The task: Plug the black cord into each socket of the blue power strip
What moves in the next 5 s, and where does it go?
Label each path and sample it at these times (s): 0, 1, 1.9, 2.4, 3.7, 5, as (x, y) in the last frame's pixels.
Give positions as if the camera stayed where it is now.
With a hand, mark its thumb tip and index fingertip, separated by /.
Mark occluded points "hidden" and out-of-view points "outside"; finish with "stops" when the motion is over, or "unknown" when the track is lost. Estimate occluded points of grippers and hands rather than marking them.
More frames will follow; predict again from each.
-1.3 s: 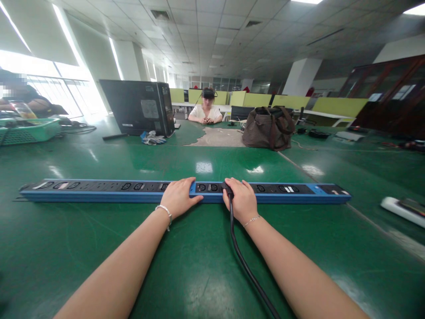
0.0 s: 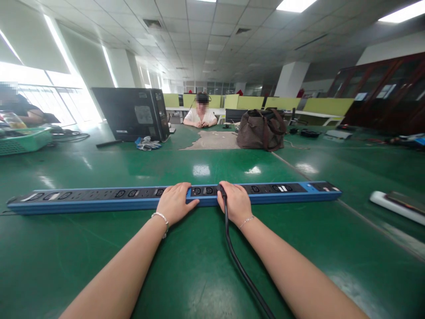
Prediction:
black power cord with plug: (230, 245) (229, 245) (232, 245) (236, 243) (160, 246) (166, 248)
left hand: (197, 199)/(192, 186) (197, 199)/(193, 186) (195, 199)/(188, 182) (181, 195)/(188, 183) (177, 187)/(180, 181) (180, 194)/(183, 187)
right hand: (220, 192)/(218, 184) (221, 193)/(219, 183) (221, 191)/(219, 184) (225, 183)/(221, 175) (216, 190)/(217, 179) (217, 192)/(215, 181)

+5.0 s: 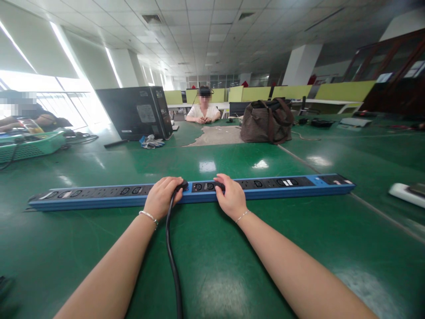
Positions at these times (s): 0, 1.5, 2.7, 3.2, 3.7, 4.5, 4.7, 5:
black power cord with plug: (169, 243) (176, 247) (157, 239) (131, 244) (130, 247) (132, 256) (137, 257) (137, 260)
left hand: (181, 190)/(183, 183) (187, 193)/(189, 185) (163, 181)/(164, 176) (142, 183)/(143, 178) (144, 187)/(146, 182) (147, 195)/(149, 188) stops
right hand: (218, 188)/(215, 176) (216, 191)/(210, 188) stops

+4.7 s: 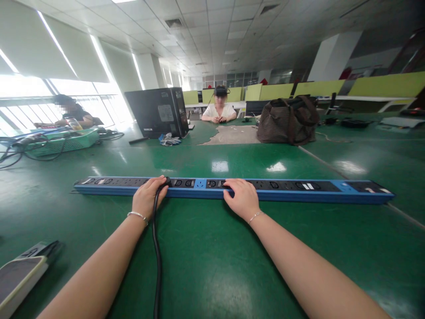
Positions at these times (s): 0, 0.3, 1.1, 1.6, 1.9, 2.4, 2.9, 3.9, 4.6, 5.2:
black power cord with plug: (155, 241) (155, 244) (155, 243) (153, 240) (154, 240) (155, 236) (181, 236) (190, 245) (191, 245) (190, 242)
left hand: (167, 188)/(166, 181) (166, 185)/(166, 179) (166, 186)/(166, 180) (165, 186)/(166, 175) (165, 184)/(167, 175) (173, 180)/(173, 170) (199, 182)/(200, 174) (198, 187)/(205, 177) (199, 185)/(202, 177) (201, 185)/(201, 177)
right hand: (226, 190)/(223, 187) (226, 190)/(223, 186) (226, 190)/(224, 187) (226, 190)/(223, 187) (226, 191)/(223, 187) (226, 191)/(223, 187) (226, 191)/(223, 186) (175, 218)/(166, 211) (183, 221)/(173, 216) (214, 194)/(213, 180)

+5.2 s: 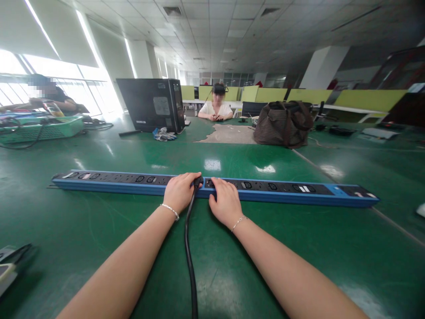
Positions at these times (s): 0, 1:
right hand: (213, 194)/(211, 178) (198, 188)/(191, 178)

